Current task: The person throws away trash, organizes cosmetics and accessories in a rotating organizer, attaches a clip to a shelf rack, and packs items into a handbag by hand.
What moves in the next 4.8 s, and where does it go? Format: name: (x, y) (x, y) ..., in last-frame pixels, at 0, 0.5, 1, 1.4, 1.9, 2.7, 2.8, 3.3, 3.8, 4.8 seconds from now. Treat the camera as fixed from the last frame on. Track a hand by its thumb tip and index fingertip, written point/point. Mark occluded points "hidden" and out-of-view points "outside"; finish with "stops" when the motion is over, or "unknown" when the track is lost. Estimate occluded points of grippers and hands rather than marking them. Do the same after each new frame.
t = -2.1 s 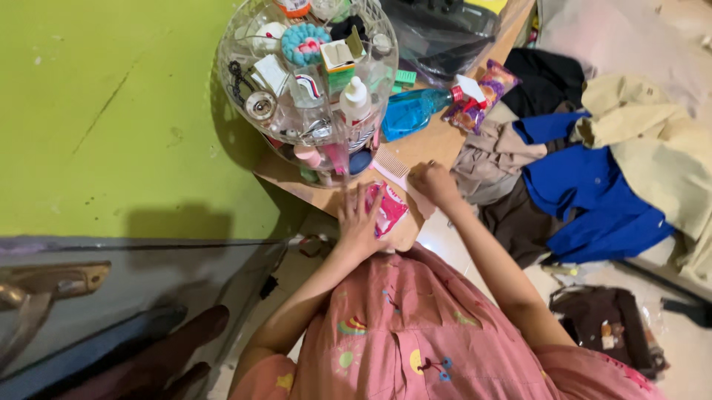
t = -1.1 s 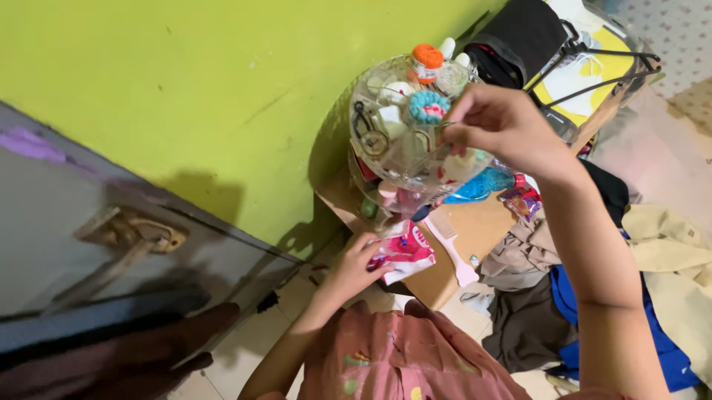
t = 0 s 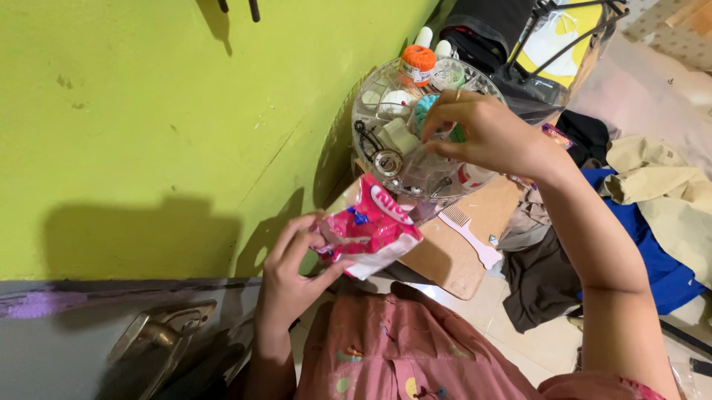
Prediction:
pink wipes packet: (365, 229) (417, 100) (416, 85) (404, 82) (404, 82) (404, 82) (404, 82) (404, 82) hidden hidden
green claw clip: (489, 133) (489, 133) (489, 133) (489, 133) (489, 133) (489, 133) (493, 141) (638, 165) (684, 323) outside
blue spray bottle: (502, 163) (502, 163) (502, 163) (502, 163) (514, 161) (521, 174) (520, 173) (539, 169) (549, 187) hidden
purple and orange snack packet: (555, 137) (555, 137) (555, 137) (555, 137) (612, 149) (610, 168) (610, 168) (610, 168) (610, 168) hidden
left hand: (347, 258)/(321, 243) (407, 131)/(380, 90) (447, 112)/(403, 42) (493, 232)/(489, 228) (525, 181)/(533, 151) (524, 181)/(511, 166) (523, 181)/(508, 168) (533, 192)/(514, 167) (658, 321)/(654, 315) outside
right hand: (431, 147)/(424, 134) (484, 85)/(474, 73) (503, 64)/(489, 57) (576, 138)/(571, 137) (544, 168)/(550, 167) (498, 147)/(500, 131) (497, 148)/(502, 136) (637, 163)/(638, 159) (675, 339)/(685, 323) outside

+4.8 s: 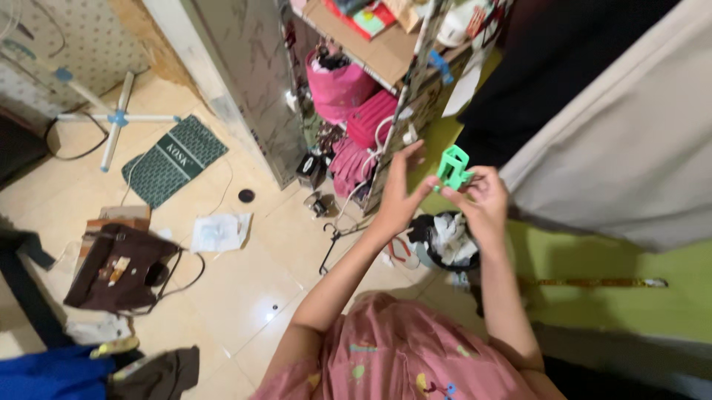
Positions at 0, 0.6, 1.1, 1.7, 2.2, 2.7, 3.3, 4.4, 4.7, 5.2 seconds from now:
green claw clip: (453, 169) (368, 65) outside outside (417, 1) (412, 26) (391, 27) outside outside outside
patterned fabric rack cover: (473, 22) outside outside outside outside outside outside stops
left hand: (436, 181)/(421, 146) (355, 29)/(373, 62) outside outside outside outside outside (410, 24)/(412, 14) (415, 34)/(410, 34) (410, 32)/(411, 44)
right hand: (448, 191)/(464, 176) outside/(451, 1) outside outside outside outside (418, 60)/(420, 50) (419, 3)/(425, 2) outside outside

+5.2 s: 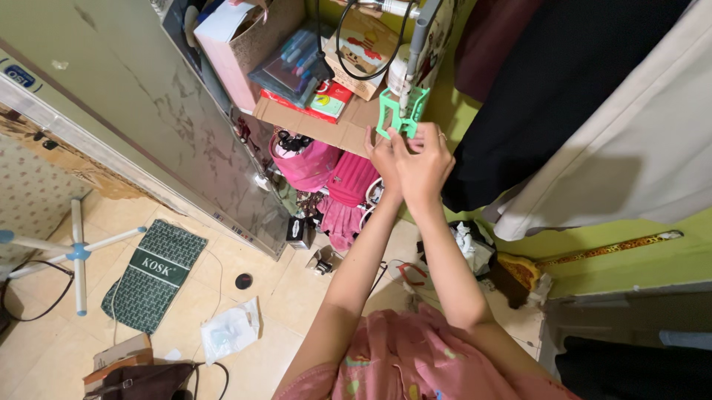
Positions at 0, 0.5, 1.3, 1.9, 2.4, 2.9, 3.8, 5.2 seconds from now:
green claw clip: (403, 112) (406, 108) (407, 156) hidden hidden hidden hidden hidden
left hand: (401, 132)/(404, 140) (397, 129)/(387, 121) (377, 236)/(349, 227) outside outside outside outside outside
right hand: (390, 130)/(410, 131) (383, 124)/(416, 129) (408, 221)/(418, 212) outside outside outside outside outside

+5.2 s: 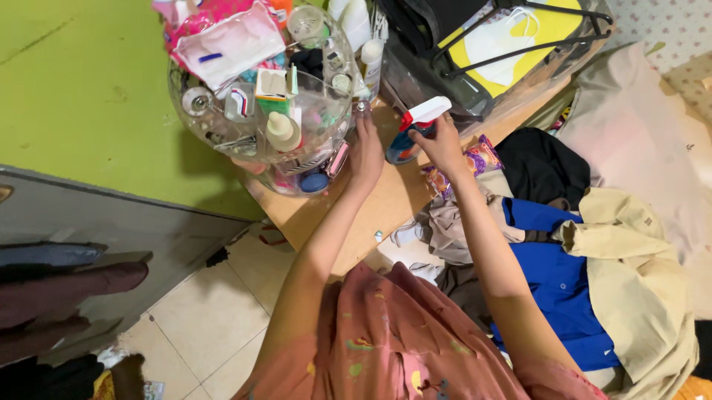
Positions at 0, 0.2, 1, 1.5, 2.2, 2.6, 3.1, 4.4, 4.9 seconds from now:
blue spray bottle: (412, 136) (413, 135) (399, 142) (393, 147) (402, 133) stops
left hand: (373, 137)/(365, 115) (377, 128)/(361, 97) (372, 158)/(374, 138) (357, 197)/(360, 183) (319, 223)/(327, 210) (206, 288)/(210, 277) (304, 206)/(306, 198) (294, 196)/(294, 185) (320, 203)/(309, 180)
right hand: (412, 133)/(424, 115) (412, 134)/(425, 113) (399, 141)/(409, 121) (388, 143)/(399, 122) (377, 188)/(379, 179) (368, 176)/(371, 165) (364, 171)/(367, 168) (323, 195)/(320, 186) (318, 201)/(312, 176)

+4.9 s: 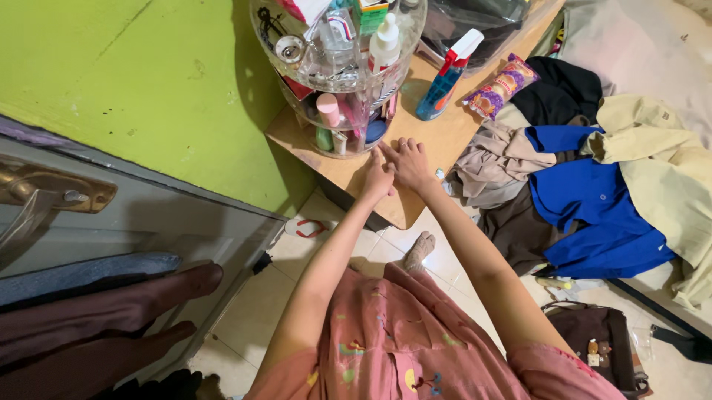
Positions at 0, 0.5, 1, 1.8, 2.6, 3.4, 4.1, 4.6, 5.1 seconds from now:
blue spray bottle: (444, 82) (444, 82) (444, 82) (444, 82) (418, 76) (419, 63) stops
purple and orange snack packet: (501, 87) (501, 87) (501, 87) (513, 95) (492, 112) (438, 160) (417, 159) (417, 173) (417, 173)
tiny pink bead: (383, 148) (383, 148) (388, 153) hidden (453, 44) (453, 44) (453, 44) hidden hidden
left hand: (392, 167)/(373, 147) (388, 178)/(375, 155) (392, 165)/(390, 146) (443, 166)/(446, 159) (449, 85)/(427, 62) (446, 137)/(432, 120) (432, 184)/(430, 166) (581, 348)/(575, 341) outside
right hand: (390, 165)/(380, 142) (392, 163)/(393, 147) (389, 174)/(385, 165) (551, 89)/(568, 87) (506, 124)/(546, 96) (464, 168)/(479, 143) (464, 226)/(478, 212) (593, 386)/(594, 380) outside

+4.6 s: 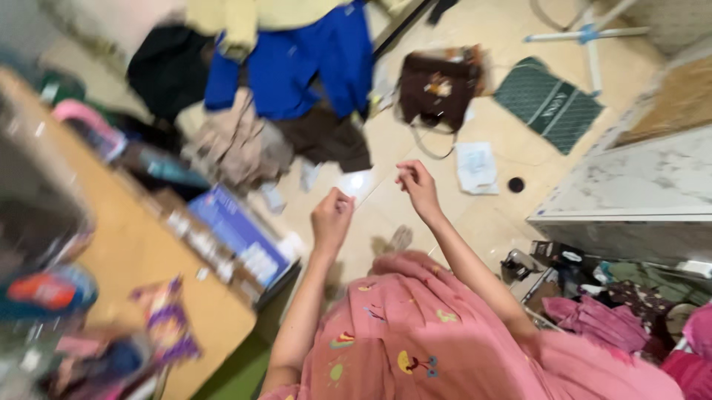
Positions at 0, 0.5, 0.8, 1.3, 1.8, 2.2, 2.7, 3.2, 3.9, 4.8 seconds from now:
brown handbag: (436, 90) (436, 90) (436, 90) (436, 90) (445, 86) (467, 46) (496, 14) (444, 50) (326, 176) (299, 211)
left hand: (351, 200)/(344, 204) (450, 112)/(437, 124) (452, 107)/(450, 101) (449, 102)/(444, 101) (431, 87)/(436, 95) (446, 36)/(443, 28) (461, 38)/outside (425, 104)/(396, 53) (274, 166)/(261, 151) (271, 205)/(278, 197)
right hand: (403, 174)/(399, 169) (531, 84)/(521, 99) (524, 74)/(525, 69) (468, 88)/(463, 94) (472, 88)/(464, 92) (499, 32)/(494, 33) (531, 4)/outside (442, 14)/(449, 10) (400, 178)/(404, 169) (296, 221)/(301, 222)

